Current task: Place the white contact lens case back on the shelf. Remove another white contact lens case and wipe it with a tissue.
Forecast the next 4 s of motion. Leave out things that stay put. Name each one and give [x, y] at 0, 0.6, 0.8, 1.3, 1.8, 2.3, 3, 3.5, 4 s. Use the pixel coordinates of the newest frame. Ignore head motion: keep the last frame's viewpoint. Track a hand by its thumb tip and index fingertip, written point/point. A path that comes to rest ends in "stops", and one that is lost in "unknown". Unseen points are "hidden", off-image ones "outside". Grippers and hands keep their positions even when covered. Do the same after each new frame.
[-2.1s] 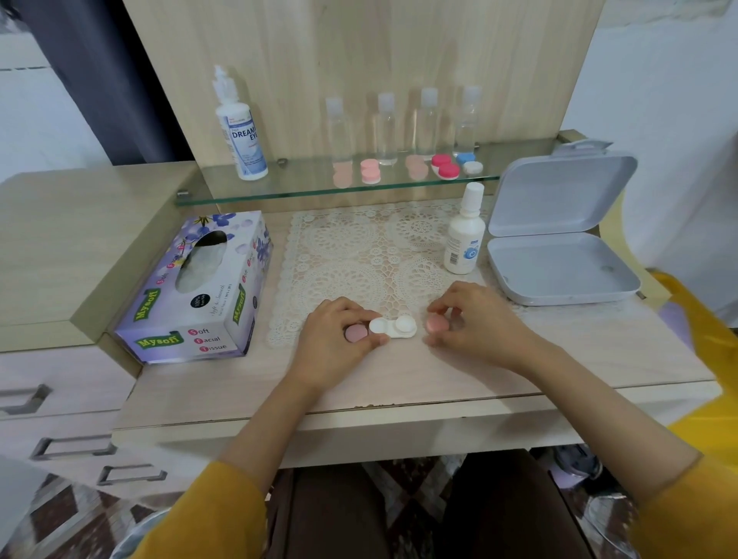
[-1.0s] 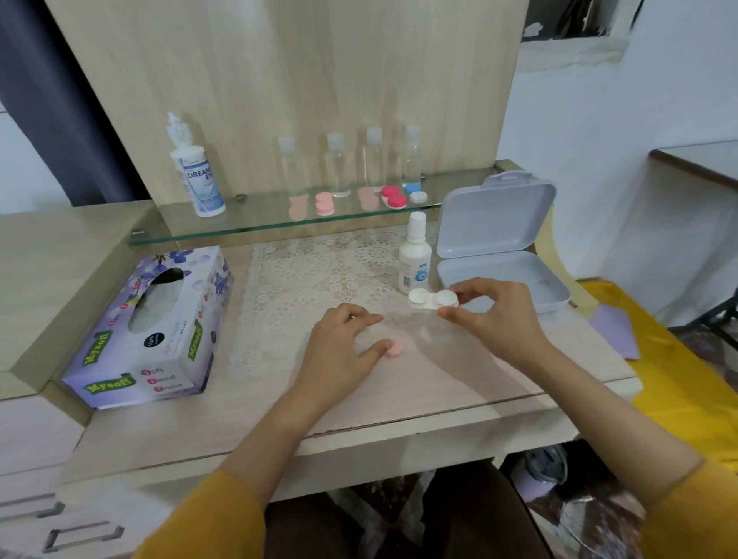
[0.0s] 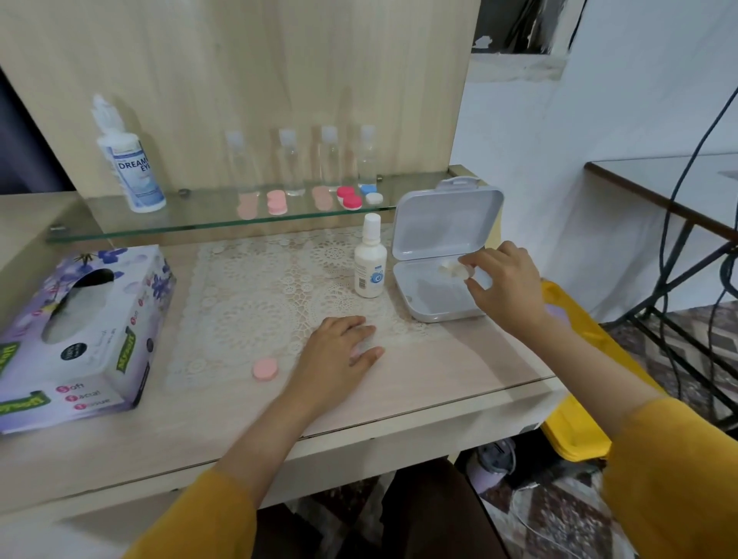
white contact lens case: [454, 269] [456, 272] [455, 273] [366, 313] [297, 350] stops
white tissue: [76, 312] [76, 312] [76, 312] [76, 312] [76, 312] [84, 307] [93, 301] [85, 309] [81, 299]
left hand: [380, 343]/[375, 318] [380, 343]/[375, 317] [380, 342]/[375, 316] [299, 309]/[304, 299] [235, 348]/[234, 324] [155, 280]/[165, 286] [65, 309]/[102, 302] [90, 303]/[97, 302] [94, 290]/[102, 271]
right hand: [475, 283]/[470, 265] [474, 282]/[468, 266] [470, 285]/[467, 267] [373, 317]/[380, 300] [303, 357]/[309, 336] [305, 367]/[319, 324] stops

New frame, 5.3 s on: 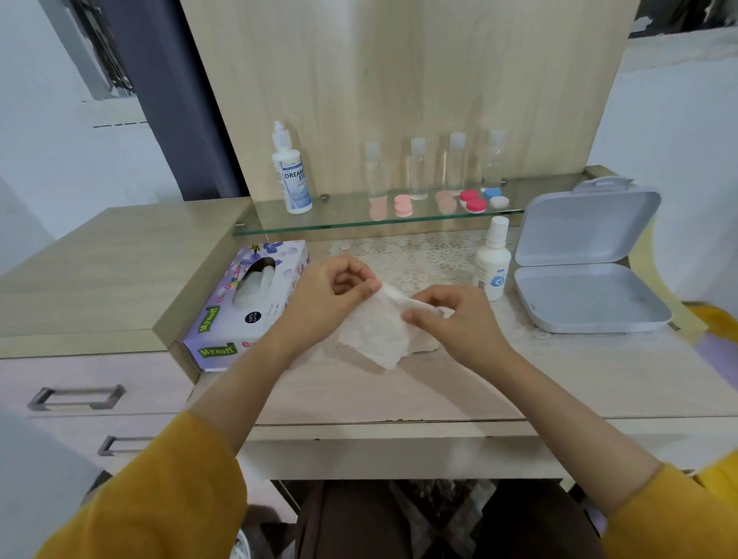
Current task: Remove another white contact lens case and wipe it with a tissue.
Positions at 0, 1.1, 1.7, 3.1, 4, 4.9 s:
white tissue: [383, 325] [368, 338] [389, 362] [403, 345] [402, 345] [388, 355]
left hand: [378, 283]/[375, 282] [378, 315]/[369, 307] [400, 341]/[408, 328] [401, 344]/[404, 344] [401, 346]/[403, 347] [400, 335]/[396, 330]
right hand: [402, 314]/[402, 309] [424, 328]/[419, 311] [426, 346]/[421, 342] [431, 348]/[431, 348] [430, 350]/[430, 348] [438, 342]/[436, 337]

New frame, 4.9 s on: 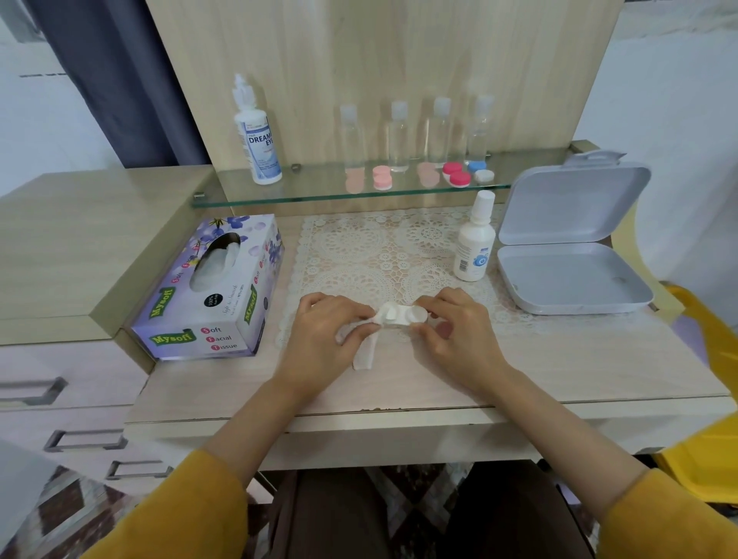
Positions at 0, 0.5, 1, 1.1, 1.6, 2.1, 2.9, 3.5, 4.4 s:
white contact lens case: [402, 315] [397, 308] [395, 308] [391, 305] [394, 319] [392, 321] [395, 328] [394, 328] [395, 305]
white tissue: [364, 340] [378, 332] [375, 341] [385, 330] [431, 294] [415, 315] [415, 328] [412, 325] [398, 325]
left hand: [377, 319]/[373, 312] [385, 312]/[386, 307] [379, 316]/[383, 303] [370, 313]/[375, 297] [389, 327]/[388, 302] [387, 328]/[387, 305] [389, 335]/[389, 313] [389, 336]/[389, 314] [377, 302]/[381, 302]
right hand: [419, 325]/[416, 319] [402, 315]/[399, 292] [395, 324]/[404, 319] [411, 315]/[418, 312] [403, 320]/[412, 310] [408, 331]/[410, 319] [418, 335]/[415, 331] [408, 332]/[410, 330] [401, 328]/[400, 322]

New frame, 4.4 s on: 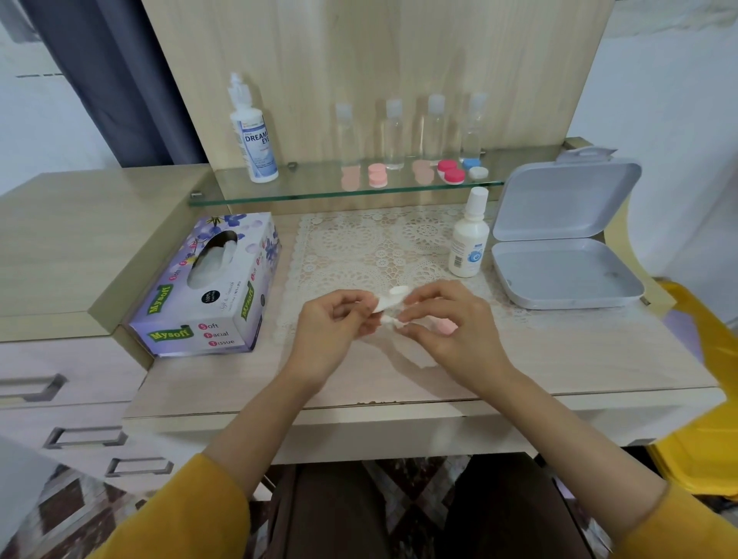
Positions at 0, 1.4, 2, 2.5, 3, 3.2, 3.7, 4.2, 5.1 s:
white contact lens case: [390, 300] [396, 315] [395, 313] [395, 314] [405, 302] [403, 299] [395, 308] [400, 314] [402, 308]
white tissue: [392, 319] [374, 343] [375, 347] [377, 347] [381, 351] [390, 339] [430, 340] [430, 337] [437, 337]
left hand: [372, 297]/[376, 297] [386, 314]/[381, 291] [391, 311]/[391, 292] [389, 309]/[387, 300] [403, 316]/[392, 289] [389, 296]/[390, 284] [388, 311]/[388, 296] [390, 315]/[395, 302] [393, 309]/[395, 299]
right hand: [396, 323]/[394, 317] [409, 322]/[402, 310] [410, 316]/[401, 307] [407, 318]/[398, 308] [378, 323]/[390, 306] [393, 324]/[415, 332] [411, 309]/[423, 307] [414, 304]/[438, 314] [420, 306]/[420, 292]

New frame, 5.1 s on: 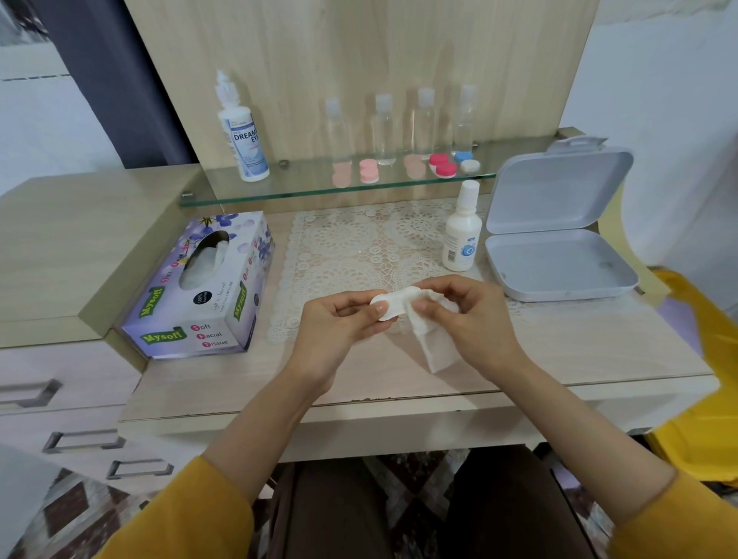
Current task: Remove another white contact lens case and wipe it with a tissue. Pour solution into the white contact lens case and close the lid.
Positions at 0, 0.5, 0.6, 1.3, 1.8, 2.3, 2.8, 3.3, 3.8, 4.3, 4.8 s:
white contact lens case: [393, 304] [391, 299] [386, 300] [386, 322] stops
white tissue: [432, 332] [440, 340] [446, 336] [417, 336] [234, 411] [171, 536] outside outside outside hidden hidden
left hand: [385, 306]/[387, 295] [382, 308]/[386, 282] [379, 310]/[386, 290] [373, 322]/[370, 303] [139, 480]/[138, 452] outside outside outside [162, 478]/[171, 449] [324, 348]/[326, 328] [334, 338]/[336, 311]
right hand: [413, 302]/[411, 288] [416, 305]/[422, 288] [425, 299]/[433, 303] [414, 304]/[417, 315] [186, 412]/[178, 413] [113, 540]/[126, 540] outside/[120, 557] outside [185, 419]/[204, 370] [412, 332]/[420, 302] [484, 265]/[508, 262]

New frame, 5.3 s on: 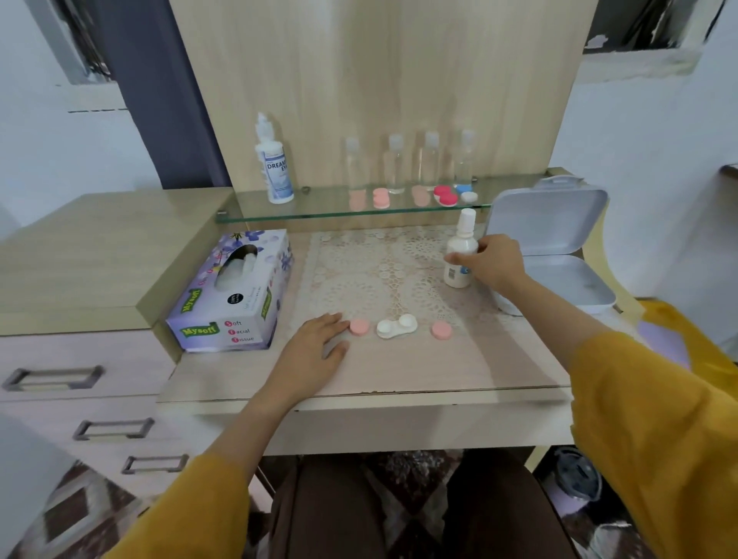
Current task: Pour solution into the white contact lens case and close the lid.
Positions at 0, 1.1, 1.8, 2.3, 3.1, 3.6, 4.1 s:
small white solution bottle: [460, 260] [450, 294] [449, 294] [450, 294] [451, 295] [449, 285] [442, 281]
white bottle cap: [466, 221] [455, 254] [457, 253] [457, 248] [399, 255] [319, 310] [318, 312]
left hand: [345, 338]/[348, 315] [413, 260]/[425, 237] [451, 252]/[475, 240] [473, 249]/[457, 246] [413, 258]/[404, 252] [327, 314]/[324, 299] [394, 339]/[385, 316]
right hand: [444, 255]/[468, 261] [439, 302]/[451, 280] [440, 302]/[448, 277] [440, 300]/[448, 277] [437, 306]/[451, 281] [437, 294]/[448, 265] [434, 302]/[435, 267]

